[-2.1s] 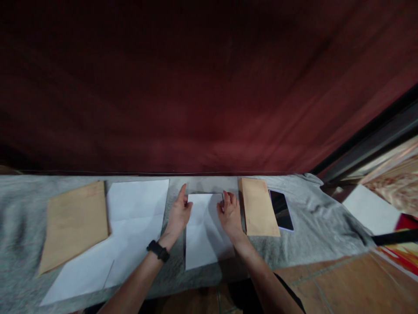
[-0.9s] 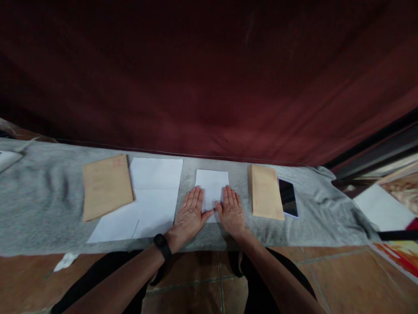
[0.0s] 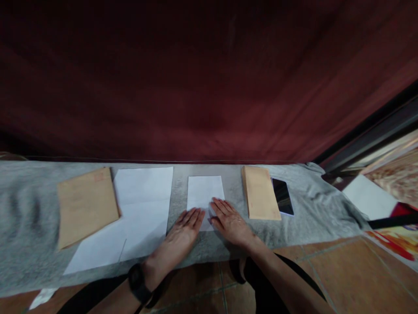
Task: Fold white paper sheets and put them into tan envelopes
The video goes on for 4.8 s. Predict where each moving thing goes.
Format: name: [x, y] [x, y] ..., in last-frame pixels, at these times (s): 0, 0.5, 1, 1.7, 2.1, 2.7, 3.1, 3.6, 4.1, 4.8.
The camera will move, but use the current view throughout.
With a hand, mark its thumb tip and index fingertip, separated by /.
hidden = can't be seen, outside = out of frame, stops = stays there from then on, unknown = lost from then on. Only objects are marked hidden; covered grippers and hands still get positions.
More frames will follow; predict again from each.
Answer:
folded white paper sheet: [206, 202] [206, 202] [206, 203] [211, 187] [208, 197] stops
left hand: [190, 231]/[204, 216] [194, 221]/[197, 225] [190, 221]/[196, 218] [193, 192]/[190, 200] [199, 189]/[194, 185] [195, 196]/[191, 179] [216, 212]/[213, 195] [209, 214]/[198, 196] [206, 214]/[192, 196] [217, 204]/[212, 188]
right hand: [213, 221]/[210, 205] [221, 221]/[214, 219] [223, 221]/[216, 218] [228, 197]/[223, 197] [221, 194]/[220, 196] [203, 213]/[206, 197] [208, 215]/[206, 198] [216, 208]/[219, 194] [219, 208]/[225, 193] [210, 210]/[207, 194]

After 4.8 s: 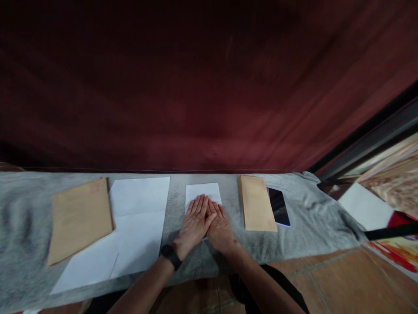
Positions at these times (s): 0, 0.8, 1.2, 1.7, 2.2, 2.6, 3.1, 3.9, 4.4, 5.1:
folded white paper sheet: [204, 210] [201, 211] [203, 212] [204, 211] [203, 211] [204, 212] [206, 209] [213, 215] [207, 221] [198, 218]
left hand: [213, 215]/[209, 198] [196, 200]/[195, 188] [195, 199]/[190, 188] [196, 223]/[201, 206] [193, 222]/[188, 205] [187, 203]/[183, 194] [194, 194]/[192, 195] [186, 219]/[198, 216] [179, 229]/[199, 215] [177, 215]/[194, 203]
right hand: [207, 221]/[204, 204] [203, 196]/[205, 186] [211, 197]/[216, 186] [199, 223]/[201, 205] [210, 219]/[214, 203] [220, 207]/[222, 195] [223, 198]/[226, 187] [233, 214]/[226, 212] [232, 227]/[228, 228] [216, 243]/[206, 236]

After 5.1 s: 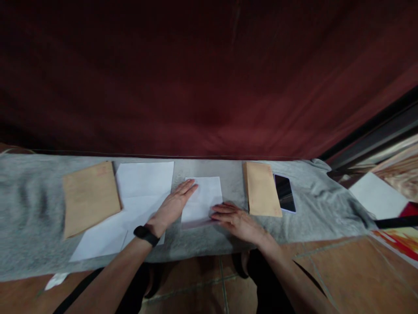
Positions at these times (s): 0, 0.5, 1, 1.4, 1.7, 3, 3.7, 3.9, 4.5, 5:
folded white paper sheet: [202, 201] [203, 204] [203, 202] [202, 201] [203, 198] [203, 189] stops
left hand: [181, 198]/[198, 187] [198, 219]/[205, 204] [188, 226]/[199, 218] [187, 223]/[191, 224] unknown
right hand: [219, 225]/[210, 218] [220, 225]/[210, 221] [222, 221]/[212, 217] [222, 218]/[215, 216] [222, 207]/[220, 211] [215, 183]/[217, 179] [201, 195]/[203, 182] [201, 195]/[203, 182] [210, 190]/[212, 179] [204, 195]/[204, 183]

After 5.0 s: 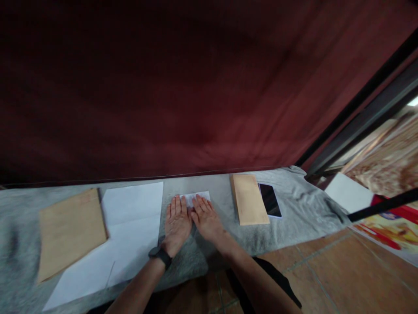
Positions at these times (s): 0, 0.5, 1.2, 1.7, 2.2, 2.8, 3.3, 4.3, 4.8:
folded white paper sheet: [193, 205] [193, 206] [199, 198] [193, 210] [197, 211] stops
right hand: [195, 212]/[195, 200] [189, 220]/[196, 202] [201, 198]/[198, 198] [208, 209]/[210, 212] [213, 203]/[212, 206] [201, 206]/[200, 196] [198, 214]/[200, 199] [211, 212]/[212, 199] [205, 209]/[204, 197]

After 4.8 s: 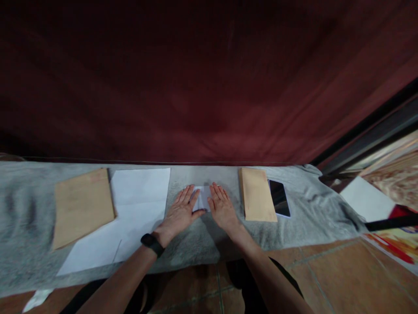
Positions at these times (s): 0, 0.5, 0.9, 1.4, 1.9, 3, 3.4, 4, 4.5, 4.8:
left hand: [203, 211]/[199, 192] [193, 213]/[203, 206] [201, 208]/[204, 198] [207, 201]/[204, 188] [204, 202]/[198, 188] [192, 205]/[188, 191] [209, 218]/[207, 200] [206, 218]/[208, 202] [196, 206]/[193, 191] [197, 205]/[191, 191]
right hand: [210, 200]/[210, 188] [206, 201]/[207, 189] [207, 201]/[208, 189] [212, 201]/[212, 189] [217, 201]/[219, 189] [215, 207]/[215, 192] [216, 207]/[217, 193] [202, 208]/[201, 195] [209, 201]/[212, 188] [219, 196]/[220, 187]

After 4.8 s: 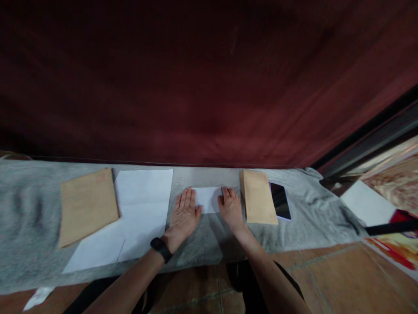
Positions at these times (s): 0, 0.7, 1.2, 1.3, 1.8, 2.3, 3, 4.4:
folded white paper sheet: [207, 200] [225, 182] [206, 200] [208, 201] [210, 203] stops
left hand: [199, 206]/[193, 192] [201, 193]/[202, 184] [203, 194]/[204, 192] [202, 195]/[203, 194] [200, 201]/[205, 189] [214, 219]/[216, 204] [210, 221]/[211, 204] [199, 210]/[198, 195]
right hand: [221, 197]/[222, 189] [226, 187]/[220, 183] [223, 190]/[226, 178] [222, 191]/[224, 184] [224, 196]/[222, 195] [226, 198]/[225, 197] [204, 210]/[203, 198] [217, 207]/[222, 193]

